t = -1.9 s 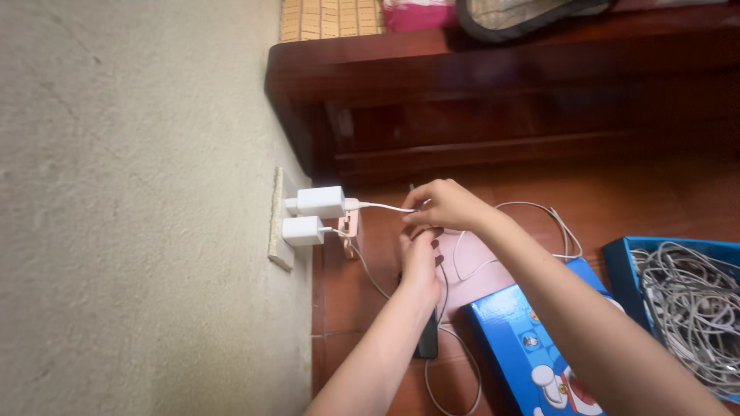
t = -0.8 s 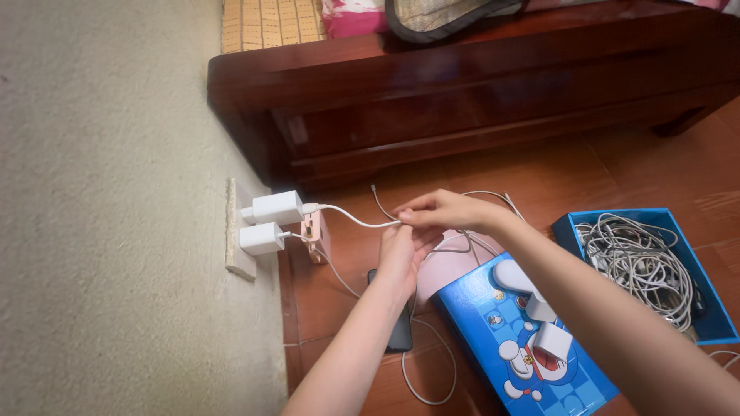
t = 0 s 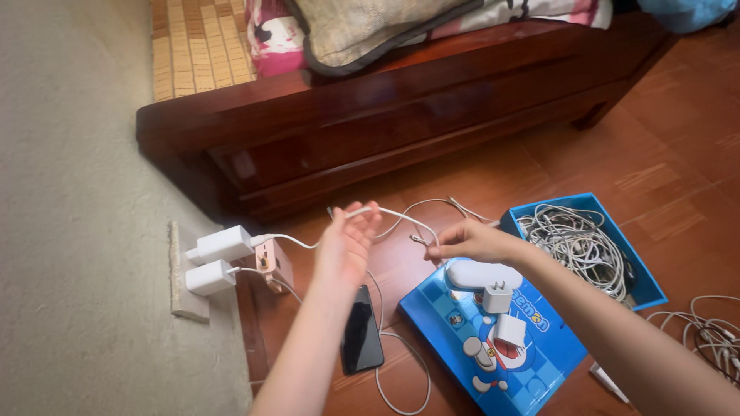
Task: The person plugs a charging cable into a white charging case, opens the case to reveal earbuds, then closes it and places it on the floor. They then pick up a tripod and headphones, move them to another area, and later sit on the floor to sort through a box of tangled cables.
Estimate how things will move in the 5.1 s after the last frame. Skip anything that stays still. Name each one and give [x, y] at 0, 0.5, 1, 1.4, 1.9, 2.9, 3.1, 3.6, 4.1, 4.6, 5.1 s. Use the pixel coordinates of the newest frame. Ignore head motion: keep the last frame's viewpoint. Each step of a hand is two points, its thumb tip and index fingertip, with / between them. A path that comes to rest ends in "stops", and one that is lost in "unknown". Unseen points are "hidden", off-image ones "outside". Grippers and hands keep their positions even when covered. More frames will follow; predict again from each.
white charging cable: [376, 209] [362, 180] [376, 185] [367, 209] [356, 191] [345, 221] [352, 221] [347, 225] [337, 232] stops
white earbud charging case: [482, 275] [482, 275] [482, 275] [482, 275] [482, 275] [482, 275] [486, 277] [478, 286] [457, 253] [447, 254] [446, 250]
left hand: [335, 207]/[357, 206] [271, 198]/[302, 181] [444, 244]/[440, 240] [400, 209]/[422, 221] [325, 184]/[353, 191] [429, 259]/[432, 248] [420, 252]/[418, 245] [417, 249]/[415, 242] [410, 245]/[407, 239] [422, 247]/[420, 240] [423, 248]/[421, 238]
right hand: [433, 253]/[435, 263] [485, 233]/[486, 240] [410, 214]/[400, 219] [412, 244]/[411, 192] [437, 274]/[435, 275] [458, 240]/[456, 232] [493, 293]/[484, 259] [481, 299]/[481, 270] [461, 243]/[448, 249] [458, 240]/[437, 249] [455, 238]/[437, 239]

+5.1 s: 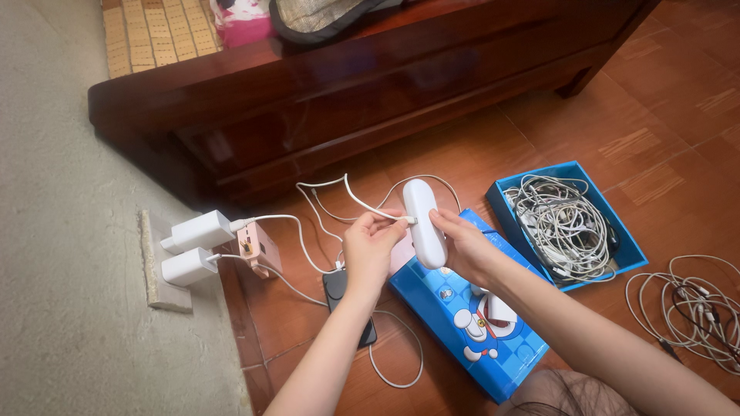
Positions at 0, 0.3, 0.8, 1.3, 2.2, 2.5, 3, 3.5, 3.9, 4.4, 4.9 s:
white earbud charging case: [424, 223] [430, 213] [438, 219] [439, 214] [441, 210] [440, 210] [439, 211] [440, 213] [440, 211] [448, 207] [444, 204]
left hand: [401, 223]/[399, 213] [394, 215]/[392, 208] [398, 214]/[398, 208] [407, 221]/[407, 216] [397, 212]/[397, 206] [396, 211]/[395, 207] [397, 212]/[395, 208] [396, 214]/[396, 210] [400, 213]/[399, 209] [413, 212]/[411, 206] [413, 214]/[411, 204]
right hand: [433, 211]/[416, 213] [434, 225]/[432, 203] [438, 231]/[448, 208] [433, 232]/[444, 206] [434, 226]/[445, 205] [434, 226]/[445, 205] [435, 224]/[443, 205] [433, 227]/[442, 205] [435, 225]/[444, 205] [442, 220]/[447, 201] [430, 223]/[427, 194]

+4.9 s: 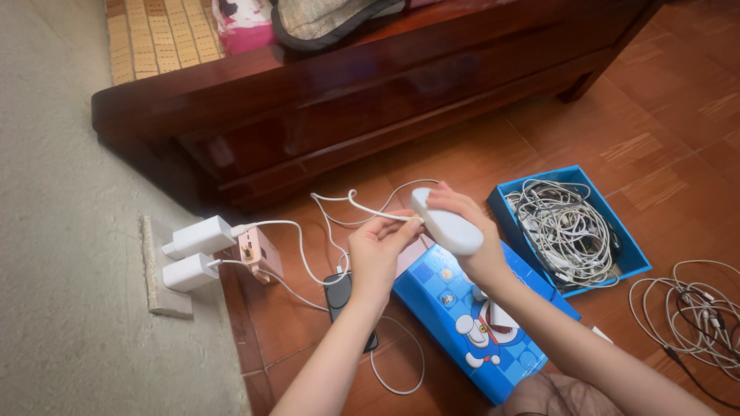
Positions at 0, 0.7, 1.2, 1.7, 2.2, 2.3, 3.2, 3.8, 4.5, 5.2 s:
white charging cable: [323, 215] [313, 214] [320, 210] [319, 210] [317, 210] [316, 211] [319, 222] [323, 252] [311, 266] [305, 267]
white earbud charging case: [446, 223] [426, 230] [421, 227] [419, 228] [411, 236] [410, 234] [388, 246] [381, 237] [370, 251] [358, 259]
left hand: [414, 223]/[412, 212] [402, 227]/[405, 216] [409, 230]/[426, 221] [411, 242]/[419, 222] [404, 257]/[394, 220] [401, 251]/[397, 220] [340, 228]/[385, 238] [357, 236]/[369, 228] [348, 240]/[370, 232] [338, 236]/[369, 243]
right hand: [431, 231]/[429, 203] [419, 238]/[431, 193] [418, 233]/[425, 189] [413, 234]/[420, 187] [409, 247]/[405, 222] [406, 243]/[409, 217] [405, 230]/[406, 216] [416, 203]/[424, 223] [392, 237]/[390, 244] [390, 242]/[384, 244]

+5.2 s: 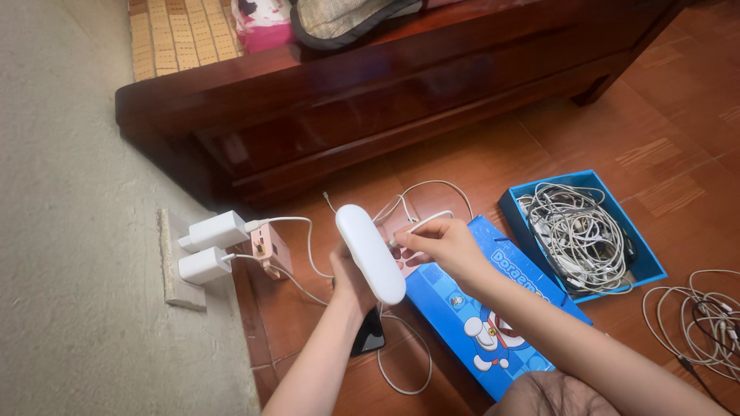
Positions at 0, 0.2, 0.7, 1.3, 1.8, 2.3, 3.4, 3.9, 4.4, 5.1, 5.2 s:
white charging cable: [318, 260] [319, 261] [363, 185] [362, 184] [360, 189] [332, 207] [317, 208] [317, 208] [317, 208] [322, 208] [325, 208]
white earbud charging case: [370, 254] [368, 253] [373, 249] [394, 241] [401, 230] [401, 230] [397, 224] [400, 227] [397, 227] [402, 227] [404, 228]
left hand: [351, 231]/[382, 239] [359, 230]/[384, 238] [359, 223]/[388, 236] [376, 223]/[404, 221] [383, 213]/[420, 208] [357, 218]/[391, 210] [372, 223]/[383, 217] [405, 240]/[392, 221] [399, 238]/[387, 222] [402, 240]/[391, 223] [402, 241]/[393, 226]
right hand: [403, 238]/[397, 240] [405, 238]/[396, 232] [405, 245]/[394, 235] [420, 237]/[411, 227] [431, 223]/[415, 217] [438, 212]/[418, 222] [440, 213]/[425, 209] [433, 224]/[424, 208] [422, 241]/[414, 228] [457, 227]/[422, 210] [451, 211]/[426, 210]

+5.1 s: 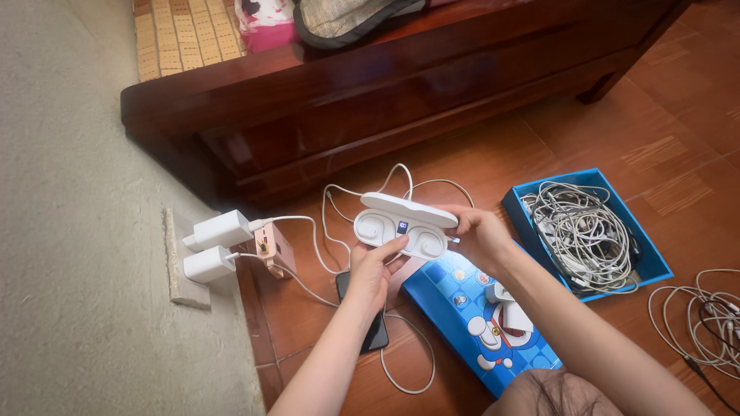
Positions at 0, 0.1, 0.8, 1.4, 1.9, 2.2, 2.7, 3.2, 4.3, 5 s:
white charging cable: [324, 208] [327, 208] [355, 205] [352, 202] [354, 195] [352, 203] [344, 206] [346, 207] [350, 208] [355, 203]
white earbud charging case: [404, 226] [406, 227] [422, 238] [419, 223] [414, 226] stops
left hand: [404, 239]/[393, 223] [404, 240]/[394, 226] [419, 240]/[410, 225] [411, 228]/[407, 214] [410, 233]/[403, 219] stops
right hand: [459, 226]/[424, 210] [452, 210]/[428, 210] [445, 225]/[439, 230] [436, 216]/[430, 217] [434, 211]/[428, 214] [431, 214]/[426, 213] [432, 221]/[422, 225] [434, 223]/[428, 228] [434, 224]/[426, 228] [456, 205]/[449, 207]

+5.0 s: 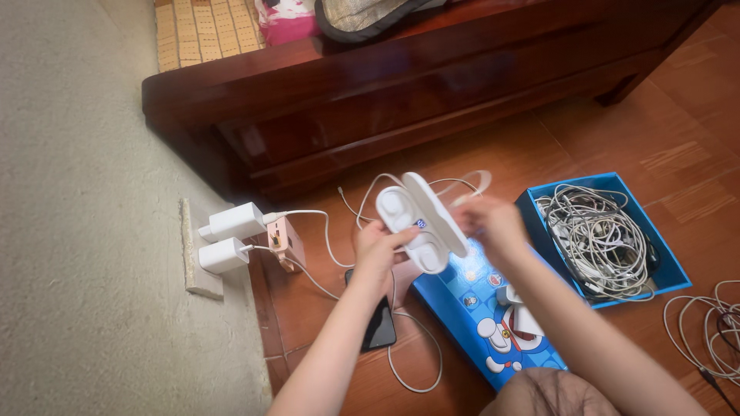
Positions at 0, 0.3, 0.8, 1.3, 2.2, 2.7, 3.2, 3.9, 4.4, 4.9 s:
white charging cable: [365, 199] [388, 187] [371, 190] [375, 197] [372, 215] [368, 212] [370, 216] [364, 218] [332, 198] [332, 198]
white earbud charging case: [420, 223] [408, 236] [420, 234] [424, 232] [416, 230] [412, 234] [417, 224] [418, 235] [404, 231] [381, 236]
left hand: [414, 230]/[408, 218] [400, 242]/[399, 224] [413, 241]/[413, 226] [416, 234]/[417, 223] [415, 218]/[411, 201] [374, 205]/[402, 199] [378, 195]/[411, 197] [397, 206]/[410, 205] [363, 221]/[393, 210] [342, 237]/[362, 225]
right hand: [467, 204]/[459, 206] [469, 206]/[459, 212] [448, 221]/[439, 224] [451, 220]/[438, 224] [446, 227]/[435, 232] [440, 230]/[431, 241] [443, 228]/[431, 237] [453, 218]/[432, 227] [439, 227]/[426, 228] [412, 244]/[400, 225]

